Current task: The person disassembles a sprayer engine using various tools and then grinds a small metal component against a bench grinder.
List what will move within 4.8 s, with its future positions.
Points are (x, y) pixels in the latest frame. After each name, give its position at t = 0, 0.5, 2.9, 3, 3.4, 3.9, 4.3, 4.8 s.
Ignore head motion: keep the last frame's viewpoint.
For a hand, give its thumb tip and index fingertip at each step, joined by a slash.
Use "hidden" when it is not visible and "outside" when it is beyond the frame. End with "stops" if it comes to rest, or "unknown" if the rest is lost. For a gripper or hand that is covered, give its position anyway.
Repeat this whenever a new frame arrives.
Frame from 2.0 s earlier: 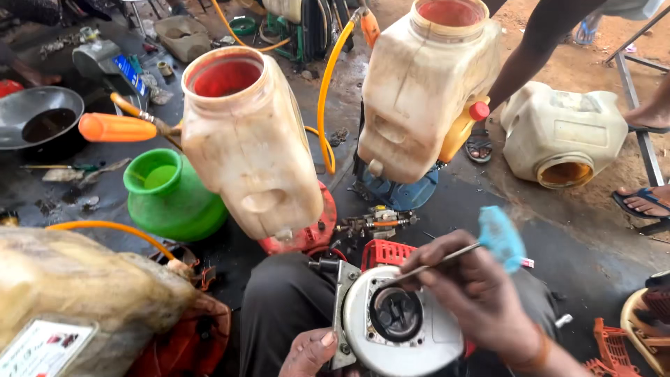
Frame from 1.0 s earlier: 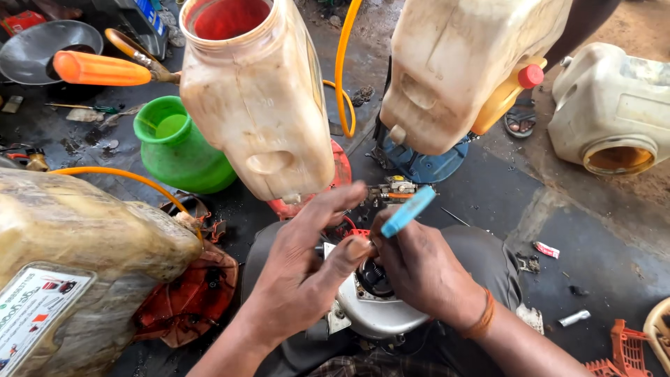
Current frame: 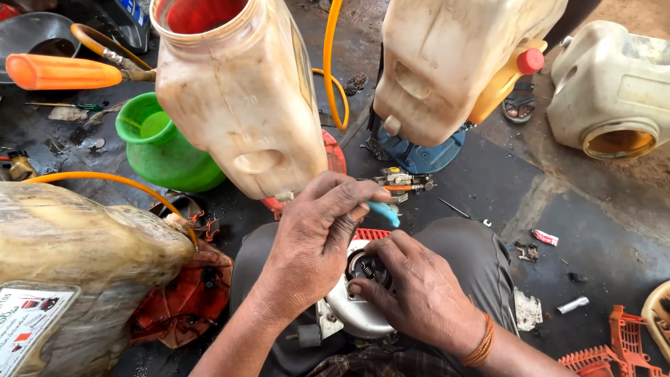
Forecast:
blue-handled T-wrench: (379, 213) (372, 233) (326, 291) stops
white and red sprayer engine: (361, 287) (373, 309) (361, 292) (357, 295) (344, 307) stops
steel ratchet wrench: hidden hidden (509, 267) (467, 301) (425, 353) outside outside outside
steel socket: hidden hidden hidden hidden (376, 356) outside outside outside
left hand: (365, 205)/(384, 196) (395, 237)/(382, 235) unknown
right hand: (356, 288)/(372, 252) (372, 319)/(359, 281) (481, 280)/(508, 233) (449, 321)/(471, 259) (438, 362)/(415, 319) outside/(409, 354) outside/(412, 348) outside/(398, 346)

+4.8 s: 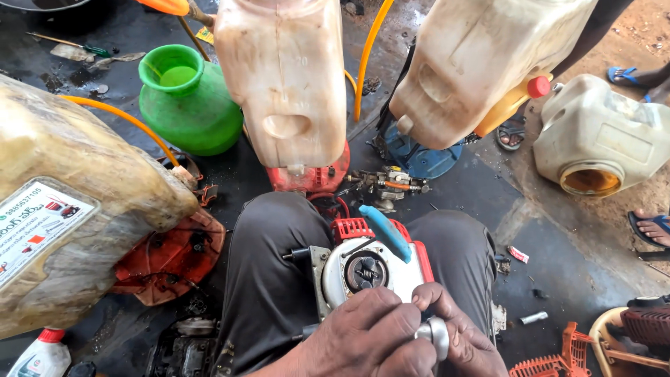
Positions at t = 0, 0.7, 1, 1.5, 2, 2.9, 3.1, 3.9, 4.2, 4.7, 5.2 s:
blue-handled T-wrench: (384, 234) (384, 234) (384, 234) (384, 234) (404, 245) (400, 241) (392, 233) (395, 229) (393, 225) (388, 224) (399, 250)
white and red sprayer engine: (368, 268) (372, 280) (374, 279) (375, 264) (373, 269) (379, 260) (374, 262) (376, 268) (377, 266) (370, 270) (378, 257)
steel ratchet wrench: (437, 343) (441, 302) (414, 292) (395, 274) (395, 281) (395, 297) (397, 280) (409, 250) (399, 260) (378, 249) (411, 264)
steel socket: (421, 334) (402, 299) (381, 289) hidden hidden (371, 281) (374, 280) (380, 256) (377, 260) (385, 262) (391, 263)
left hand: (423, 358)/(425, 343) (341, 288)/(326, 263) (359, 346)/(331, 254) (345, 298)/(332, 243) (347, 309)/(352, 251) (383, 306)/(360, 243) (381, 305)/(356, 245) (383, 300)/(358, 240) (380, 280)/(366, 242) (371, 271)/(364, 241) (384, 282)/(373, 252)
right hand: (455, 337)/(423, 303) (431, 326)/(422, 292) (404, 312)/(395, 280) (364, 274)/(386, 257) (369, 296)/(386, 282) (401, 302)/(387, 280) (404, 303)/(398, 284) (392, 271)/(385, 260) (395, 281)/(386, 256) (369, 252)/(386, 244) (406, 272)/(392, 258)

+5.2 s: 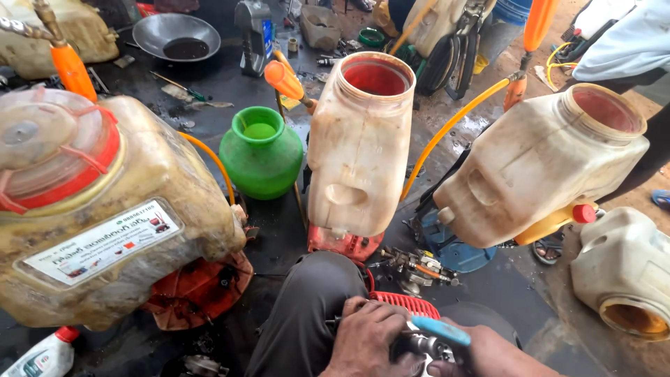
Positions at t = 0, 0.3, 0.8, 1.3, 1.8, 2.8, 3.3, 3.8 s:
blue-handled T-wrench: (437, 330) (432, 327) (433, 320) (429, 325) (427, 333) (428, 323) (424, 300) (424, 300)
white and red sprayer engine: (408, 333) (403, 340) (405, 338) (405, 339) (407, 343) (394, 320) (390, 305) (390, 305)
left hand: (412, 360)/(406, 326) (407, 362)/(403, 322) (407, 357)/(401, 315) (410, 353)/(402, 317) (409, 355)/(403, 321) (395, 337)/(396, 297) (629, 93)/outside outside
right hand: (433, 357)/(420, 339) (434, 368)/(414, 333) (429, 365)/(415, 338) (431, 358)/(424, 341) (441, 361)/(403, 336) (412, 346)/(405, 324) unknown

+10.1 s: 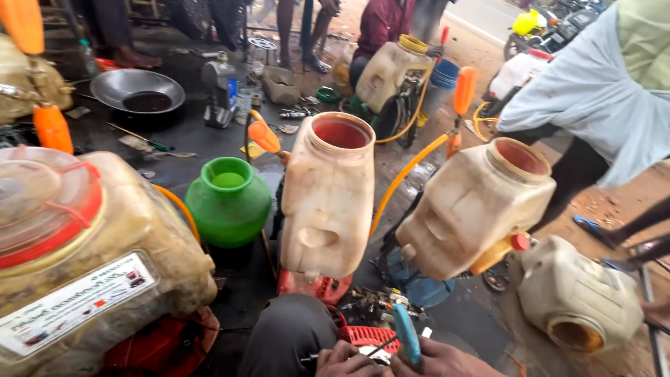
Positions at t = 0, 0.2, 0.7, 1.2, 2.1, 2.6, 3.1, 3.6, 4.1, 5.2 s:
blue-handled T-wrench: (402, 335) (406, 331) (411, 331) (406, 332) (410, 344) (408, 341) (416, 331) (416, 328) (413, 330) (423, 343)
white and red sprayer engine: (371, 350) (380, 354) (388, 358) (387, 362) (387, 366) (386, 371) (389, 371) (395, 376) outside outside
steel ratchet wrench: hidden hidden outside hidden hidden hidden hidden hidden (435, 355) (446, 374)
left hand: outside/(376, 369) outside/(389, 376) outside outside outside outside outside/(392, 376) outside outside outside
right hand: outside/(407, 376) outside outside outside outside outside outside outside/(412, 375) outside/(421, 356) outside/(426, 368)

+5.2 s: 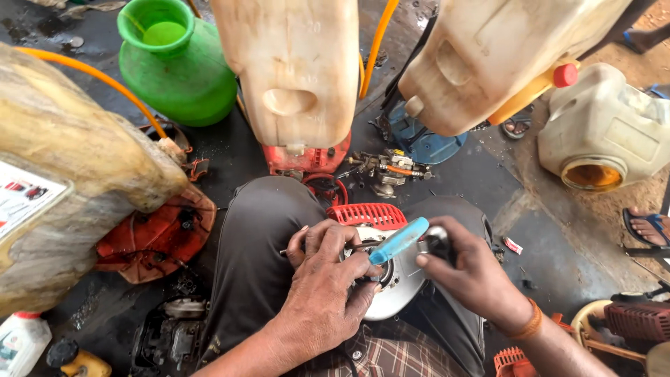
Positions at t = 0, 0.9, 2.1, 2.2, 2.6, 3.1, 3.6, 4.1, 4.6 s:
blue-handled T-wrench: (396, 242) (402, 224) (406, 225) (405, 223) (396, 208) (388, 219) (402, 207) (400, 198) (398, 199)
white and red sprayer engine: (379, 267) (378, 264) (374, 261) (374, 260) (372, 266) (369, 259) (377, 234) (374, 234) (369, 227)
steel ratchet wrench: (438, 244) (420, 292) (402, 324) (397, 321) (387, 280) (394, 260) (398, 247) (397, 246) hidden
steel socket: hidden (387, 279) (369, 282) (369, 280) hidden hidden hidden hidden hidden
left hand: (373, 293)/(374, 276) (381, 303)/(379, 271) (380, 300)/(375, 271) (377, 297)/(372, 268) (381, 300)/(368, 266) (384, 297)/(372, 255) (371, 256)/(372, 246) (374, 259)/(370, 241) (362, 254)/(366, 235)
right hand: (415, 260)/(415, 238) (388, 303)/(406, 279) (404, 280)/(386, 270) (402, 276)/(386, 262) (401, 305)/(371, 265) (405, 276)/(394, 261) (419, 247)/(418, 235) (409, 245)/(398, 240) (385, 270)/(370, 262)

